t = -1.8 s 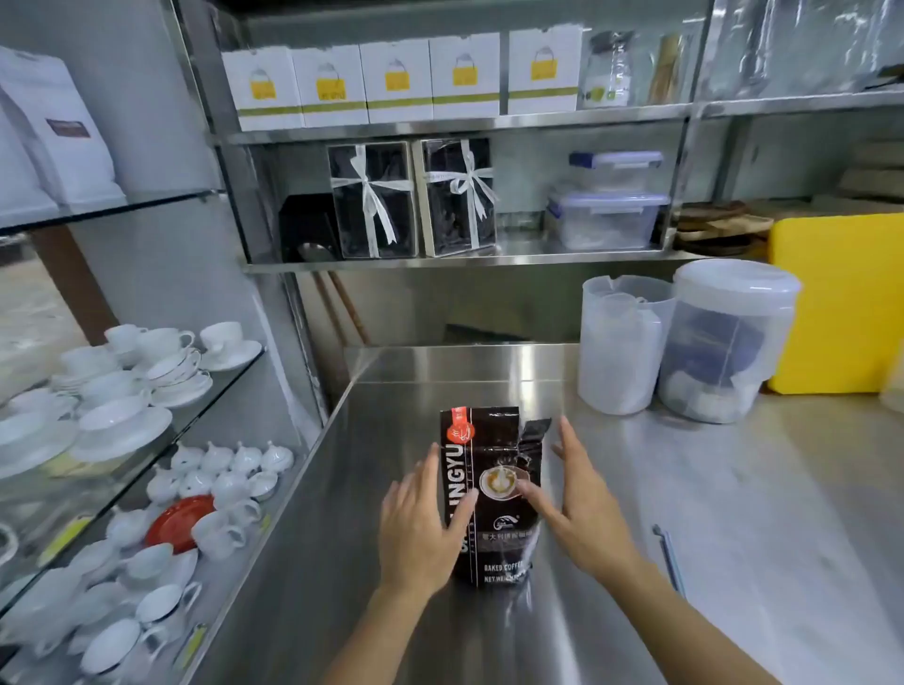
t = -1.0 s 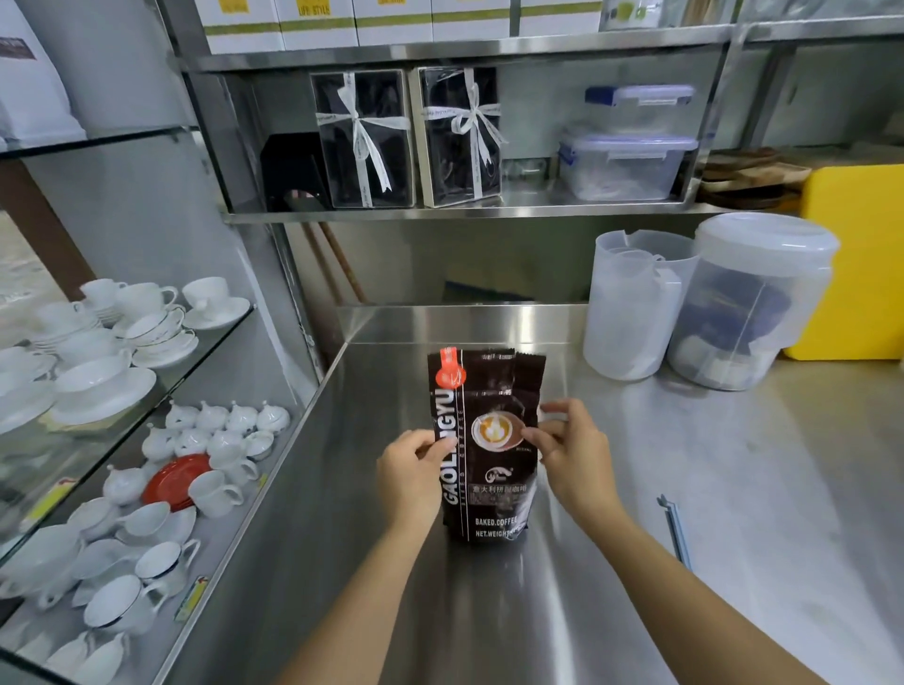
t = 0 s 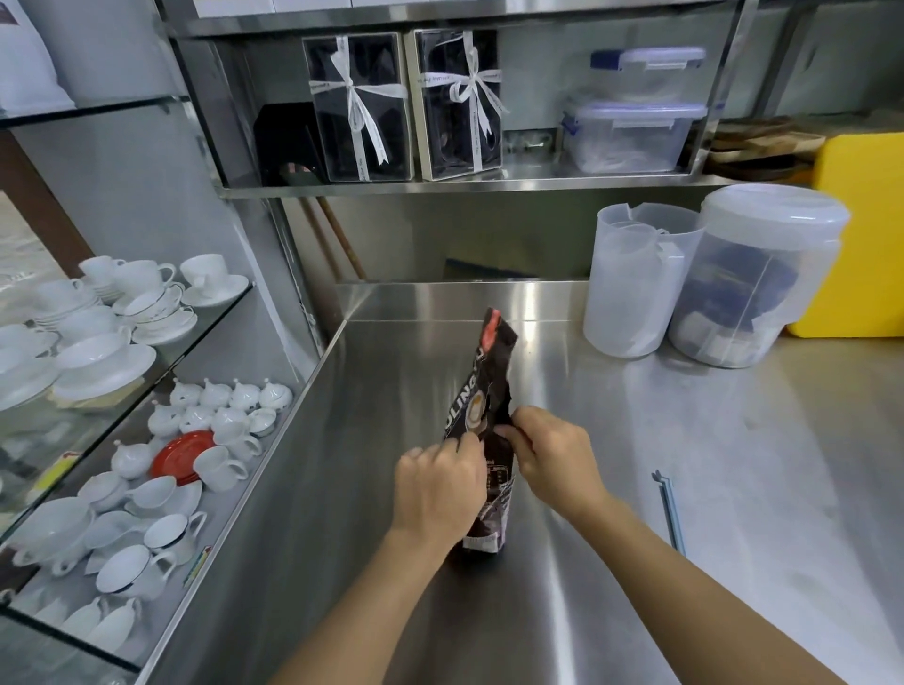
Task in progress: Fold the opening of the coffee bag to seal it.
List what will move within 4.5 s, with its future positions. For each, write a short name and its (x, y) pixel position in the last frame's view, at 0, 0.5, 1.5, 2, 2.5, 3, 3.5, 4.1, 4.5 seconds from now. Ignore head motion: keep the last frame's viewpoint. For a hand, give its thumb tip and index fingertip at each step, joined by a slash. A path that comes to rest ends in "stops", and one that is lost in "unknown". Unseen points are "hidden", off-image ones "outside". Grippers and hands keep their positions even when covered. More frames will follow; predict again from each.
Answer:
dark brown coffee bag: (489, 445) (487, 449) (493, 440) (487, 435) (486, 425) (482, 442) (477, 445) stops
left hand: (470, 444)/(464, 470) (502, 477)/(481, 504) (470, 320)/(471, 330) (467, 330)/(465, 339) (454, 365)/(450, 353) (427, 382)/(453, 389) (466, 382)/(462, 378) (496, 376)/(484, 390) (469, 377)/(463, 388)
right hand: (503, 422)/(521, 441) (512, 442)/(520, 452) (550, 344)/(549, 352) (530, 345)/(534, 351) (534, 377)/(535, 365) (543, 392)/(524, 386) (519, 387)/(516, 375) (513, 392)/(509, 393) (513, 384)/(512, 384)

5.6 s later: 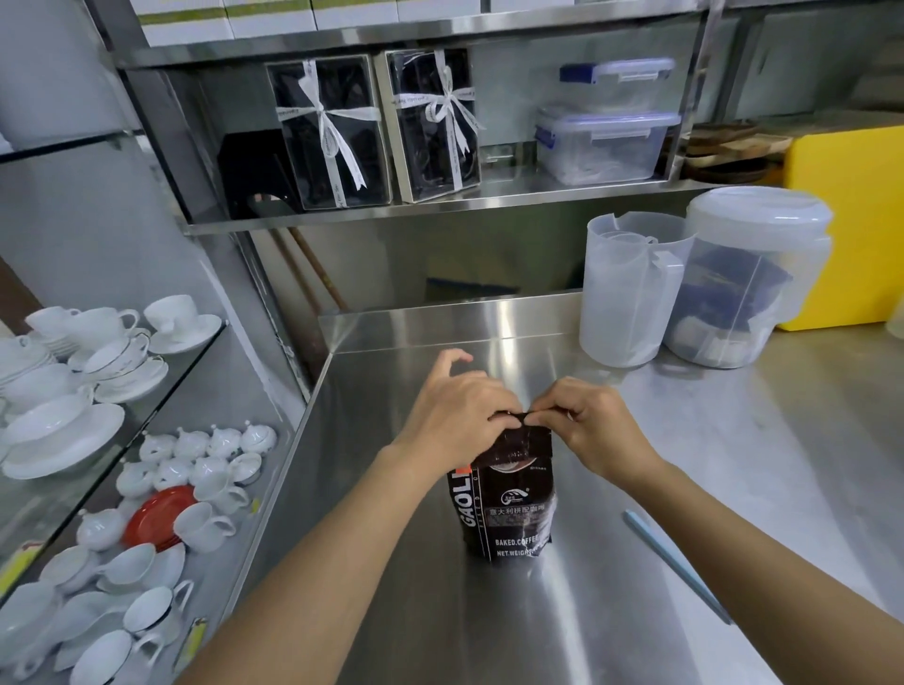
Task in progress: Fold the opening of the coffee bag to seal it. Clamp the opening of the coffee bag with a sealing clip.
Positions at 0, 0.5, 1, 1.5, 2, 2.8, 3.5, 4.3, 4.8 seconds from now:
dark brown coffee bag: (504, 490) (521, 502) (525, 506) (535, 510) (534, 502) (531, 503) (533, 505) (533, 506) (522, 501)
light blue sealing clip: (677, 565) (677, 565) (677, 565) (677, 565) (691, 546) (614, 437) (539, 440) (521, 448) (501, 448)
left hand: (525, 405)/(525, 405) (548, 411)/(554, 410) (557, 422)/(563, 419) (561, 418)/(564, 418) (553, 416)/(554, 413) (553, 408)/(554, 405) (546, 417)/(550, 416) (530, 427)/(530, 413) (477, 425)/(474, 444)
right hand: (527, 417)/(528, 420) (545, 428)/(552, 423) (571, 430)/(562, 428) (602, 441)/(609, 422) (700, 580)/(702, 562) (633, 450)/(632, 443) (540, 452)/(546, 412) (532, 451)/(543, 406) (522, 446)/(528, 403)

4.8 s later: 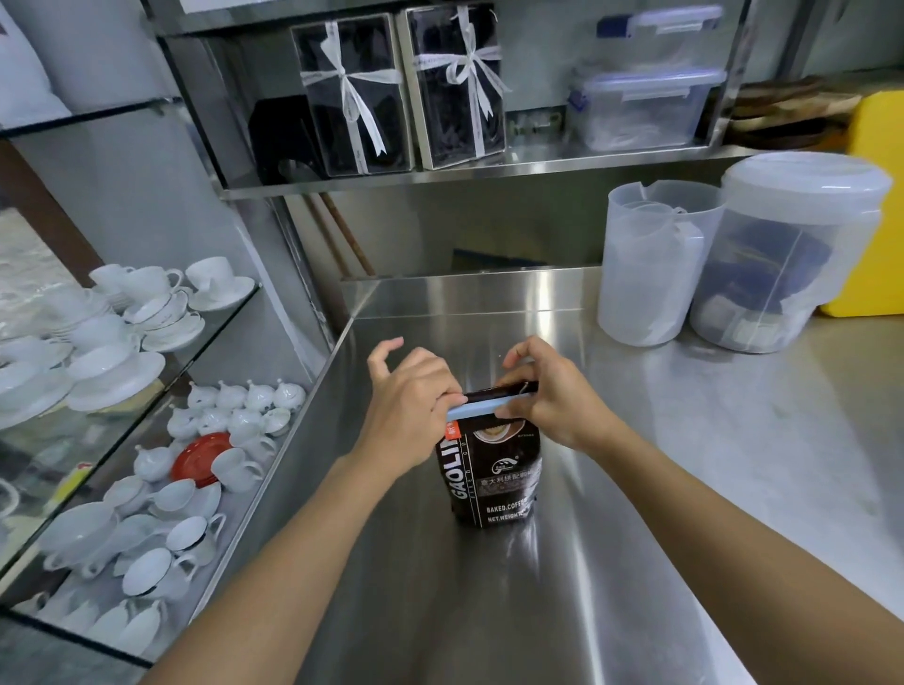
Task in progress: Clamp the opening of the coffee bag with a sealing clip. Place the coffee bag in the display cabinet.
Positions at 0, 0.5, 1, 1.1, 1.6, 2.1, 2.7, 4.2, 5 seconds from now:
dark brown coffee bag: (493, 460) (491, 450) (490, 454) (488, 455) (485, 456) (492, 458) (488, 447) (402, 436) hidden
light blue sealing clip: (473, 408) (466, 393) (446, 395) (425, 397) (415, 402) (474, 394) (466, 386) (372, 370) hidden
left hand: (456, 386)/(451, 404) (423, 392)/(420, 376) (424, 394)/(424, 386) (422, 395)/(421, 388) (404, 404)/(408, 412) (413, 423)/(422, 433) (433, 412)/(423, 392) (407, 514)/(353, 460) unknown
right hand: (499, 409)/(507, 367) (504, 400)/(513, 364) (449, 395)/(448, 372) (432, 395)/(438, 383) (445, 394)/(450, 392) (442, 391)/(451, 389) (471, 394)/(477, 335) (436, 499)/(449, 428) unknown

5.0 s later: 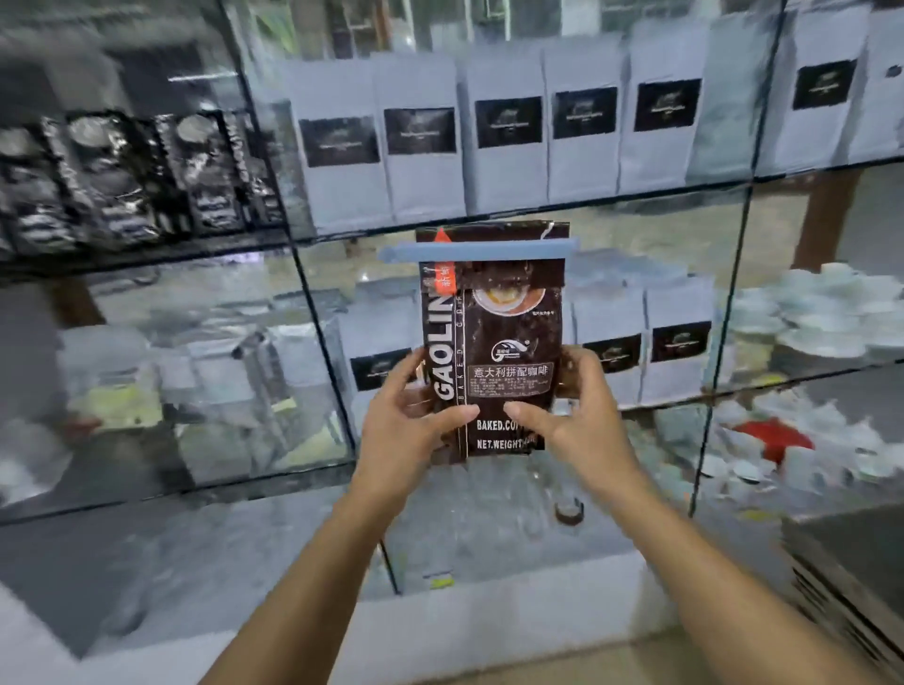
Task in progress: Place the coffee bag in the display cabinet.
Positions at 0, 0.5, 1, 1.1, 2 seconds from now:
dark brown coffee bag: (493, 342) (188, 285) (163, 160) (163, 156) (184, 179)
light blue sealing clip: (479, 250) (141, 196) (118, 78) (116, 74) (151, 117)
left hand: (477, 412)/(446, 347) (182, 352)/(142, 300) (160, 209)/(113, 165) (157, 199)/(113, 158) (177, 205)/(157, 188)
right hand: (502, 406)/(539, 347) (209, 334)/(236, 283) (183, 203)/(203, 168) (182, 196)/(200, 163) (192, 198)/(206, 182)

